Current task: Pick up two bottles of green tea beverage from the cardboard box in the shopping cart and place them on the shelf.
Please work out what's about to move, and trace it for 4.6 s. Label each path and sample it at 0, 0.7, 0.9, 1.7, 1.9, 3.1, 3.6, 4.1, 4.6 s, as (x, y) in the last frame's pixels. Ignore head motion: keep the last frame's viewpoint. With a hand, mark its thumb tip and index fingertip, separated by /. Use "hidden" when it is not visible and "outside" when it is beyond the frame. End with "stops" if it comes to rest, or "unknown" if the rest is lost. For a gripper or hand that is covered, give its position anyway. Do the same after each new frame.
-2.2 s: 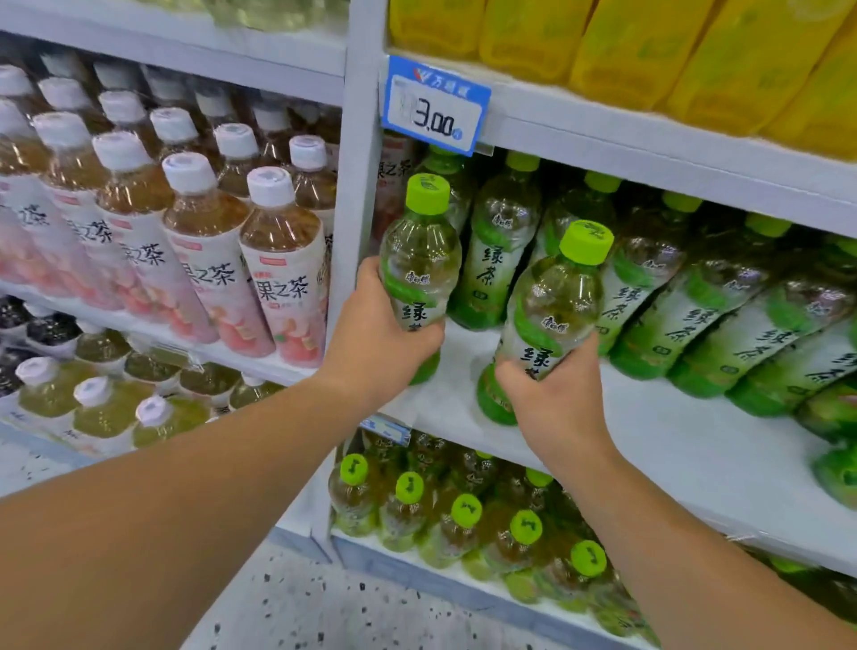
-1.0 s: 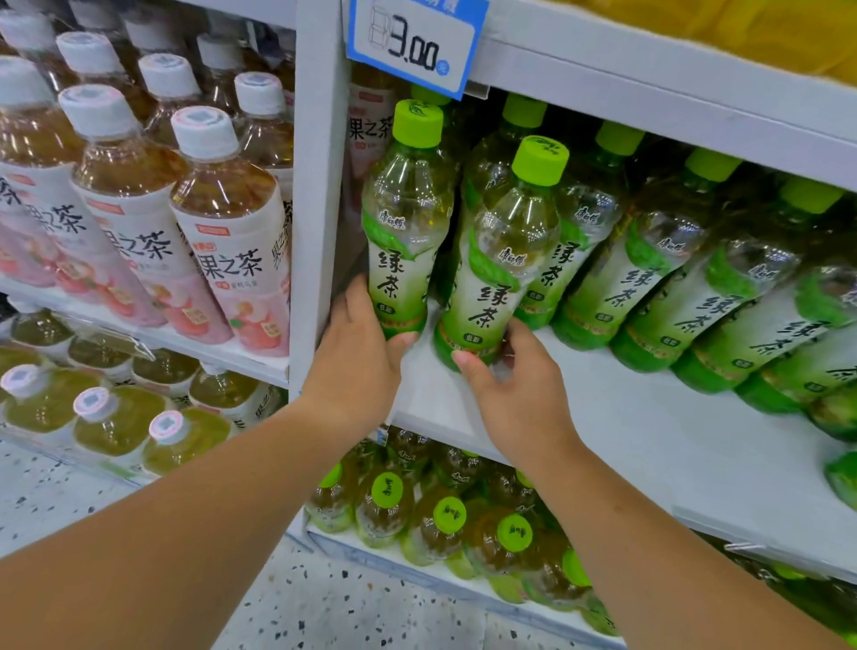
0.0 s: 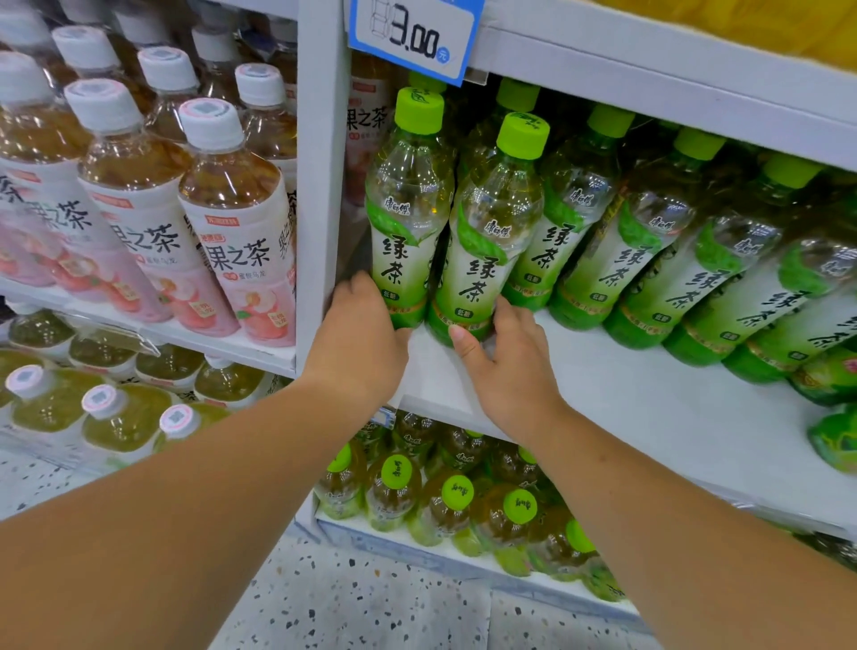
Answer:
left hand: (406, 324)/(371, 290) (386, 318)/(377, 332) (369, 351)/(368, 348) unknown
right hand: (456, 327)/(482, 293) (498, 324)/(500, 331) (517, 365)/(511, 366) unknown

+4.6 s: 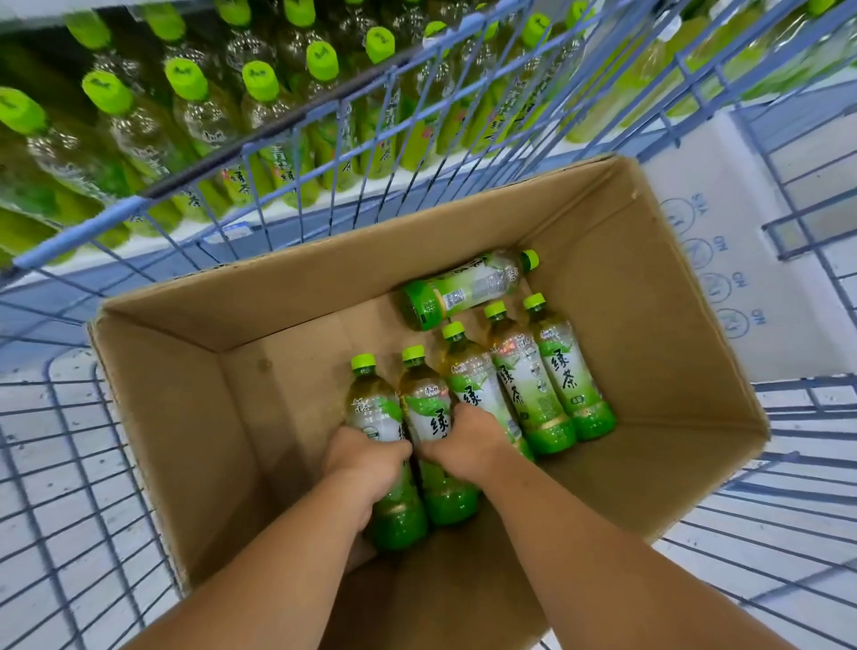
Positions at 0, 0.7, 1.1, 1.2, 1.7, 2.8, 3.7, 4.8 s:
green tea bottle: (382, 453) (325, 460) hidden hidden hidden hidden hidden outside
green tea bottle: (434, 436) (515, 468) hidden hidden hidden hidden hidden outside
left hand: (407, 447)/(388, 442) (378, 438)/(293, 419) unknown
right hand: (415, 448)/(437, 432) (470, 475)/(508, 445) unknown

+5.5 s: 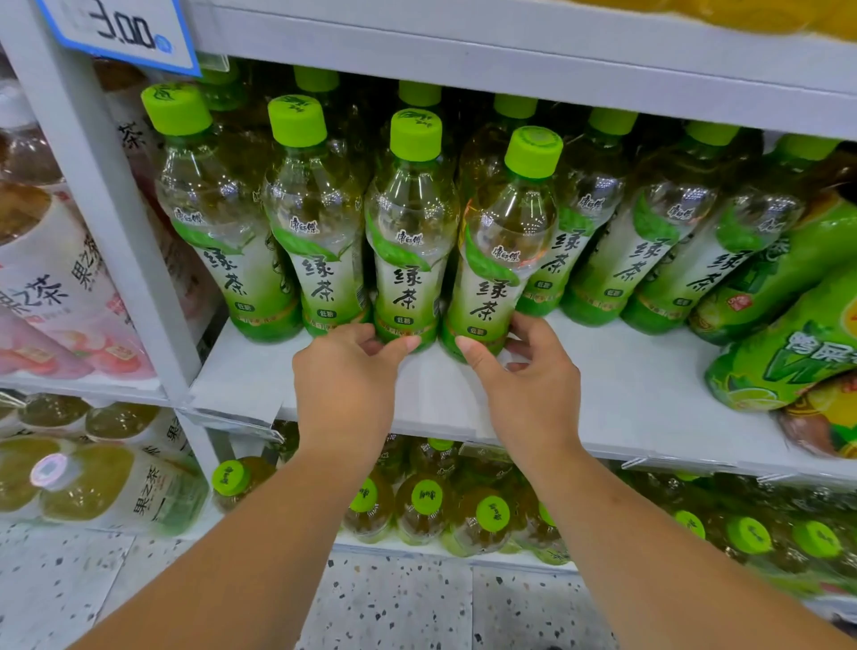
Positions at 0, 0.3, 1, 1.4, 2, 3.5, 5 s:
green tea bottle: (410, 239) (410, 235) (409, 237) (410, 243) (402, 258) stops
green tea bottle: (502, 251) (501, 250) (499, 251) (496, 256) (486, 263) stops
left hand: (416, 330)/(391, 346) (411, 324)/(378, 322) (410, 328)/(389, 350) (394, 309)/(371, 317) outside/(405, 573) unknown
right hand: (465, 335)/(494, 303) (465, 334)/(495, 302) (458, 336)/(487, 308) (470, 341)/(494, 318) outside/(670, 609) unknown

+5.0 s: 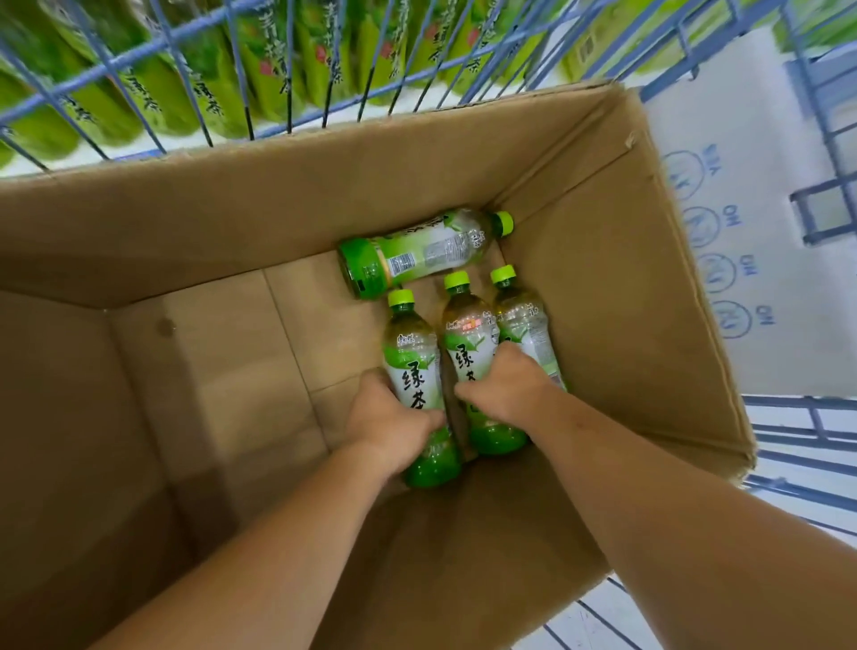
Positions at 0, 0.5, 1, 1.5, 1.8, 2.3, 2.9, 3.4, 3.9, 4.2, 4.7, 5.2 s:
green tea bottle: (418, 389) (382, 408) (248, 482) hidden hidden hidden hidden hidden hidden hidden hidden hidden
green tea bottle: (478, 365) (471, 380) (470, 446) hidden hidden hidden hidden hidden hidden hidden hidden hidden
left hand: (444, 417)/(402, 383) (397, 448)/(393, 416) (297, 554)/(287, 502) unknown
right hand: (456, 386)/(492, 361) (444, 398)/(462, 398) (412, 472)/(434, 462) unknown

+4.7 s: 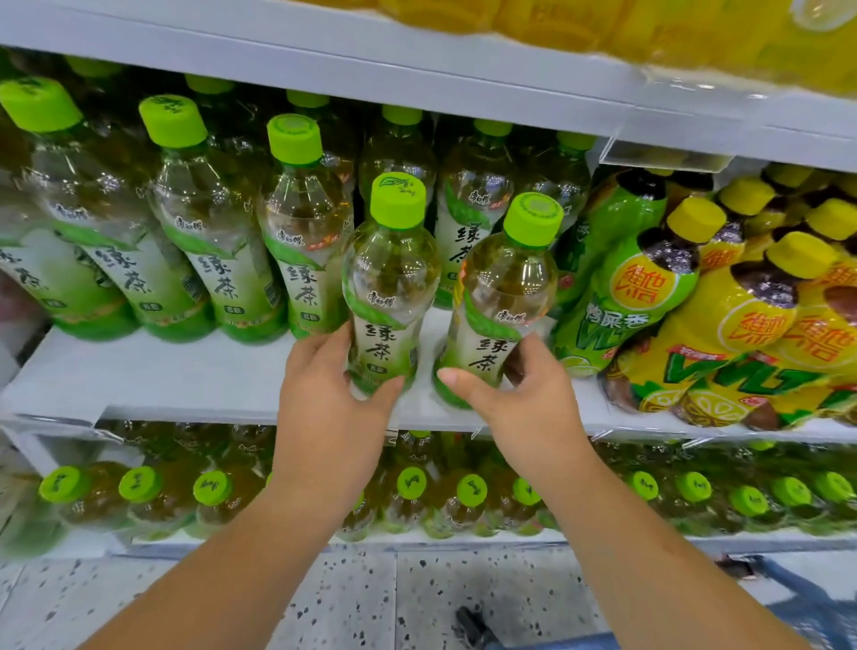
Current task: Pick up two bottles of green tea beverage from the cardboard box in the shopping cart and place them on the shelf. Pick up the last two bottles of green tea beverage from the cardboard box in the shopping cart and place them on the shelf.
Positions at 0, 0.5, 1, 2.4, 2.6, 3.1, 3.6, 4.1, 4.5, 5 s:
green tea bottle: (388, 287) (394, 276) (397, 251) (396, 259) stops
green tea bottle: (495, 303) (493, 285) (483, 260) (475, 266) stops
left hand: (401, 374)/(377, 328) (403, 358)/(386, 351) (403, 330)/(363, 364) (392, 325)/(358, 337) (357, 347)/(322, 349) outside unknown
right hand: (444, 375)/(473, 330) (448, 372)/(468, 329) (442, 345)/(460, 313) (459, 337)/(486, 329) (480, 367)/(488, 378) outside unknown

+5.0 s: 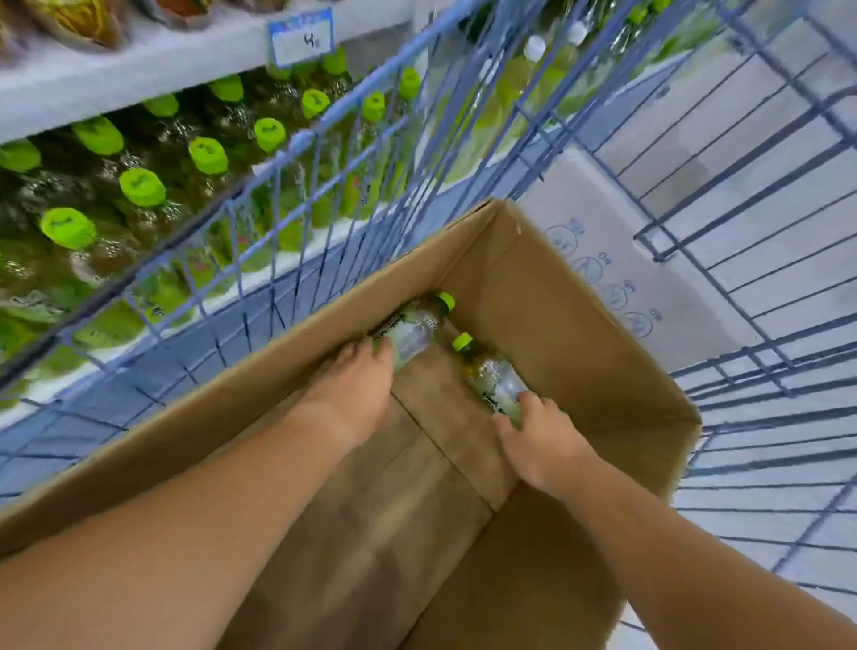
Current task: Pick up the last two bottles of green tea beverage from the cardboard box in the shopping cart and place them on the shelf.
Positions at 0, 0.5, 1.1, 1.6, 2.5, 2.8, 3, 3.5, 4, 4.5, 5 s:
green tea bottle: (402, 338) (418, 362) (395, 388) (374, 422) hidden hidden hidden hidden hidden hidden hidden
green tea bottle: (499, 386) (498, 388) (478, 414) (488, 441) outside hidden hidden hidden outside outside outside
left hand: (369, 379)/(381, 338) (421, 383)/(405, 353) (416, 404)/(391, 384) (421, 469)/(395, 415) unknown
right hand: (499, 409)/(517, 402) (492, 412)/(521, 389) (456, 411)/(471, 405) (461, 447)/(470, 438) unknown

